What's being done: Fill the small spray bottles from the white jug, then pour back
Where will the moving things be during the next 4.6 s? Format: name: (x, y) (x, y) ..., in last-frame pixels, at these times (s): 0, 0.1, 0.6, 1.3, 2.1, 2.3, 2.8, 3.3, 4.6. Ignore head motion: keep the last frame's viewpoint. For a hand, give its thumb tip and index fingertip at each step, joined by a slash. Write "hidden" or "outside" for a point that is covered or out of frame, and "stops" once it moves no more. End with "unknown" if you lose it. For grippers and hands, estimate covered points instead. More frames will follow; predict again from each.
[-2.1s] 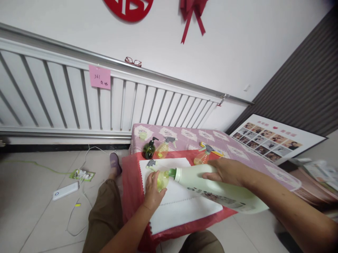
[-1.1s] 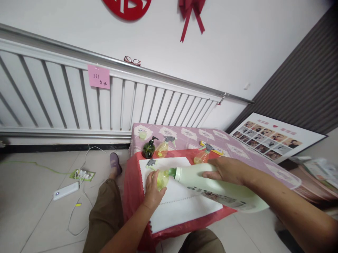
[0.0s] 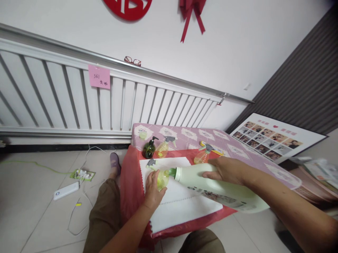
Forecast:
white detergent jug: (220, 186) (220, 186) (220, 186) (220, 186) (220, 186) (220, 186) (220, 186) (220, 186) (194, 165)
right hand: (203, 173)/(209, 172) (203, 173)/(209, 172) (203, 174)/(210, 173) (203, 173)/(209, 172) (203, 173)/(210, 172) (203, 173)/(209, 172) (203, 174)/(210, 172) (203, 173)/(209, 172) (200, 165)/(202, 164)

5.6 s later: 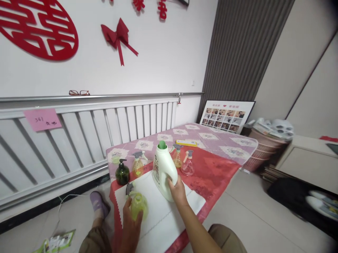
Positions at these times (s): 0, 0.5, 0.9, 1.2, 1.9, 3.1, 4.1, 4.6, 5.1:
grey trigger spray head with tube: (129, 189) (129, 189) (129, 187) (130, 185) (116, 188) (160, 169) (141, 184) (140, 191) (141, 193)
left hand: (139, 209)/(130, 198) (126, 193)/(124, 189) (132, 189)/(128, 183) (133, 189)/(130, 188) (117, 190)/(116, 188) (142, 212)/(135, 193) (144, 213)/(137, 194) (145, 214)/(140, 196) (145, 213)/(140, 198)
right hand: (169, 178)/(172, 177) (168, 177)/(171, 176) (168, 177)/(171, 178) (168, 177)/(172, 178) (172, 182)/(178, 175) (156, 174)/(157, 175) (138, 191)/(142, 193) (137, 197)/(136, 195) (138, 199)/(136, 193)

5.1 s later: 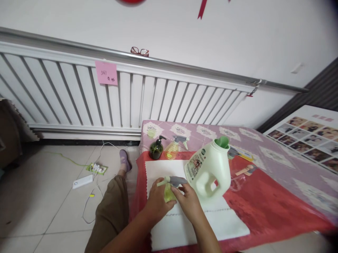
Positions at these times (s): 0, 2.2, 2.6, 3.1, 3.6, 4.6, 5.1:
left hand: (171, 200)/(170, 184) (171, 201)/(173, 182) (171, 202)/(171, 180) (172, 202)/(171, 182) (172, 202)/(170, 179) (171, 201)/(171, 185) (167, 193)/(166, 181)
right hand: (172, 186)/(170, 178) (174, 187)/(172, 185) (173, 186)/(176, 190) (173, 186)/(172, 183) (174, 185)/(172, 182) (172, 186)/(171, 182) (170, 185)/(174, 184)

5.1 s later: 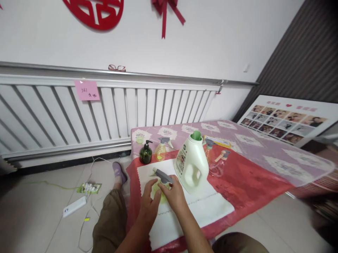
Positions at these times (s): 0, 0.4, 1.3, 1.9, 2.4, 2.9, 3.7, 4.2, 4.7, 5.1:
small yellow-green bottle: (160, 195) (163, 193) (164, 194) (165, 194) (162, 187) stops
left hand: (158, 190)/(157, 181) (166, 184)/(161, 179) unknown
right hand: (160, 183)/(164, 181) (162, 184)/(168, 184) (168, 184)/(165, 175) (166, 188)/(162, 177) (165, 184)/(163, 179) (165, 183)/(166, 182) stops

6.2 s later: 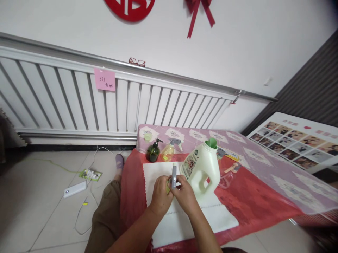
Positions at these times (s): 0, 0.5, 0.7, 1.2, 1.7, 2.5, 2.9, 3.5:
right hand: (170, 184)/(170, 181) (171, 181)/(172, 178) (174, 181)/(173, 176) (176, 183)/(176, 182) (177, 178)/(175, 178) (173, 185)/(175, 184) (172, 184)/(173, 184) (170, 182)/(172, 182)

